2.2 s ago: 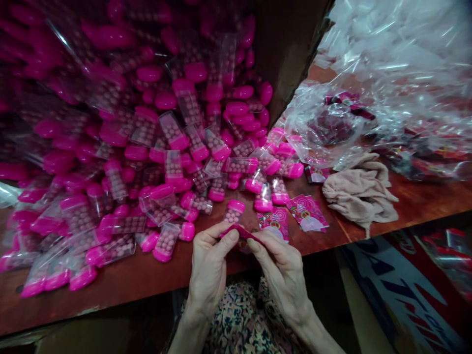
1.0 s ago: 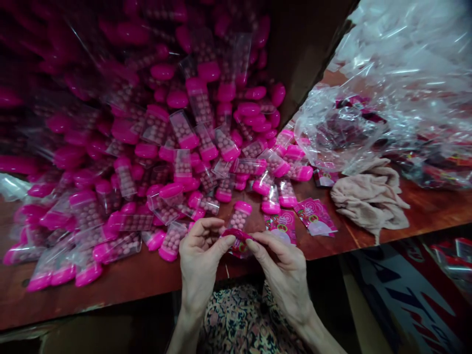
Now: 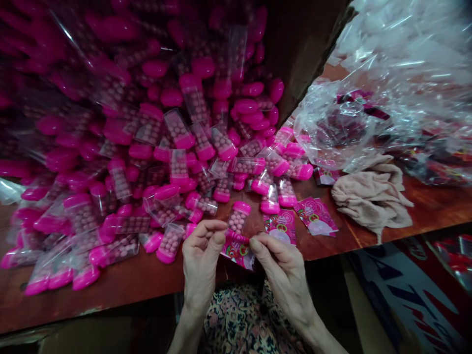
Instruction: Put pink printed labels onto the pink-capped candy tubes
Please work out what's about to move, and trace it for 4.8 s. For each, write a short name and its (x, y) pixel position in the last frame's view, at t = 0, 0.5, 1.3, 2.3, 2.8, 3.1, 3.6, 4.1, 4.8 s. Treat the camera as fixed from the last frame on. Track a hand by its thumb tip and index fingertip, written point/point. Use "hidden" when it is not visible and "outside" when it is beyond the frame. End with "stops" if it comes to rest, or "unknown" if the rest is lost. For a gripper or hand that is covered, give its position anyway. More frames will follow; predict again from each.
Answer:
pink printed label: (237, 249) (213, 243) (196, 238) (207, 240) (208, 237) (209, 235) (215, 233) (220, 231) (228, 231)
pink-capped candy tube: (238, 216) (238, 216) (243, 238) (241, 250) (241, 253) (240, 252) (240, 256) (242, 254) (246, 254)
left hand: (222, 231)/(223, 227) (212, 232)/(207, 228) (192, 230)/(186, 227) (204, 229)/(200, 228) (207, 226)/(203, 226) (210, 227)/(206, 225) (211, 226)/(213, 229) (237, 241)/(227, 229) (242, 246)/(234, 232)
right hand: (253, 241)/(248, 253) (250, 227)/(240, 217) (238, 245)/(244, 219) (236, 260)/(240, 226) (239, 263)/(238, 235) (240, 264)/(238, 236) (237, 267)/(238, 242) (237, 265)/(241, 245) (238, 263)/(246, 254)

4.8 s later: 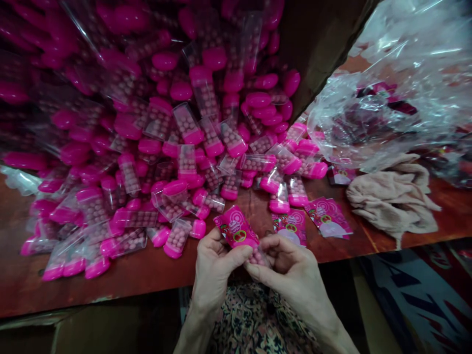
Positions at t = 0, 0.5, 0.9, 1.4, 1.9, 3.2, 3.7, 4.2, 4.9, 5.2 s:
pink printed label: (236, 229) (230, 219) (244, 232) (246, 238) (241, 235) hidden hidden hidden hidden hidden
pink-capped candy tube: (254, 253) (244, 249) (248, 243) (249, 247) (245, 243) hidden hidden hidden hidden hidden
left hand: (250, 244)/(242, 230) (240, 227)/(237, 222) (260, 249)/(257, 235) (264, 259)/(261, 241) (255, 251)/(254, 239) unknown
right hand: (246, 261)/(254, 252) (243, 268)/(251, 241) (251, 259)/(266, 236) (252, 262)/(258, 245) (251, 255)/(248, 242) (367, 203)/(366, 201) (400, 208)/(385, 208) (398, 219)/(389, 208) (381, 211)/(389, 202) (315, 230)/(318, 224)

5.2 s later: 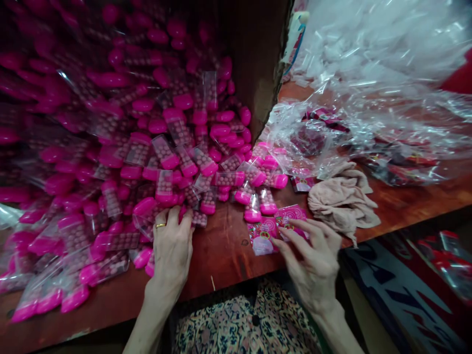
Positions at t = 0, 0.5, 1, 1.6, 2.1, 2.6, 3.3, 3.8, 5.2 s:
pink printed label: (263, 237) (263, 236) (261, 236) (233, 244) (229, 247) (214, 256) (213, 265) (216, 258) (201, 240)
pink-capped candy tube: (194, 217) (214, 232) (223, 239) (219, 239) (219, 239) (219, 239) (219, 239) (219, 239) (228, 255)
left hand: (188, 222)/(190, 208) (202, 235)/(210, 223) (212, 248)/(224, 229) (236, 242)/(240, 236) (235, 244)/(232, 240) (217, 250)/(215, 249) (212, 250)/(206, 256) (209, 246)/(209, 246) (185, 228)/(186, 230)
right hand: (278, 235)/(279, 229) (268, 236)/(265, 233) (268, 235)/(266, 232) (245, 264)/(239, 254) (237, 253)/(236, 259) (225, 263)/(218, 256) (222, 264)/(213, 265) (229, 253)/(218, 250) (232, 262)/(237, 252)

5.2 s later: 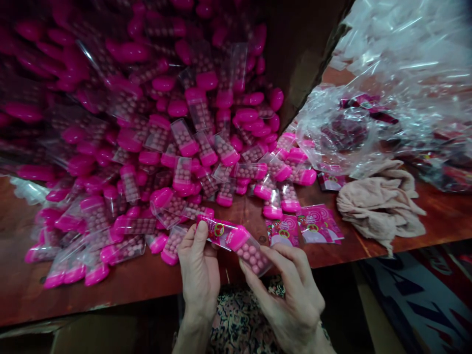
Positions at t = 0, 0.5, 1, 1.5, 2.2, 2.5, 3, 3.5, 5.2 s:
pink printed label: (219, 233) (224, 224) (228, 225) (228, 220) (239, 225) (252, 237) (251, 237) (251, 239) hidden
left hand: (204, 220)/(204, 222) (229, 225)/(220, 217) (239, 229)/(227, 215) (242, 231)/(234, 216) (251, 239)/(249, 229) (264, 253)/(264, 240) (260, 252)/(260, 239) (261, 254)/(260, 241) (370, 225)/(389, 217)
right hand: (253, 259)/(261, 250) (260, 254)/(265, 247) (255, 255)/(262, 246) (253, 253)/(261, 246) (251, 256)/(258, 247) (259, 258)/(266, 242) (255, 260)/(262, 242) (254, 261)/(261, 243) (398, 221)/(382, 214)

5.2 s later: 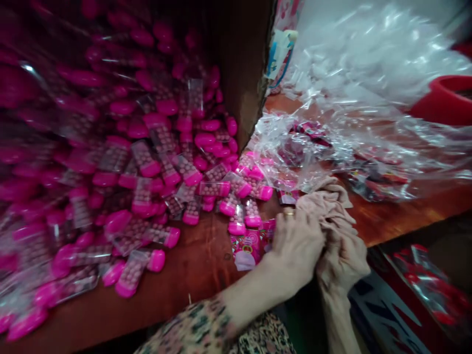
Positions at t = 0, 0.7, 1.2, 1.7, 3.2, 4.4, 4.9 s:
pink printed label: (245, 250) (245, 250) (245, 250) (242, 248) (242, 253) (279, 249) (229, 266)
pink-capped candy tube: (132, 273) (132, 273) (160, 262) (186, 263) (185, 255) stops
left hand: (307, 237)/(319, 230) (259, 269)/(273, 253) (162, 278)/(159, 257) (177, 276)/(192, 262) (243, 251)/(243, 260) (248, 261)/(253, 255) (228, 257)/(227, 259)

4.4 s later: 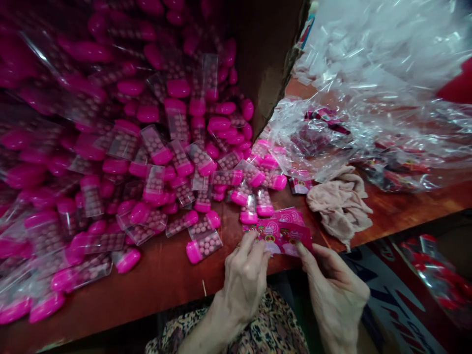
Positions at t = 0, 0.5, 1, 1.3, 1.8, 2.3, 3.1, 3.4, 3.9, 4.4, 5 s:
pink printed label: (295, 238) (244, 256) (222, 267) (227, 260) (224, 264) (219, 254) (217, 255) (201, 250) (193, 254) (141, 269) (156, 258)
left hand: (264, 249)/(269, 243) (247, 245)/(245, 247) (228, 244)/(222, 250) (229, 249)/(228, 241) (223, 249)/(219, 257) (222, 258)/(214, 236) (210, 242)/(210, 237) (203, 242)/(206, 236) (199, 247)/(198, 244) (142, 259)/(137, 258) (157, 248)/(156, 247)
right hand: (297, 248)/(301, 245) (254, 260)/(252, 263) (237, 264)/(235, 248) (237, 259)/(240, 260) (240, 261)/(231, 253) (238, 257)/(235, 256) (329, 203)/(321, 214) (232, 268)/(237, 233) (216, 249)/(214, 257) (204, 251)/(198, 243) (208, 259)/(208, 240)

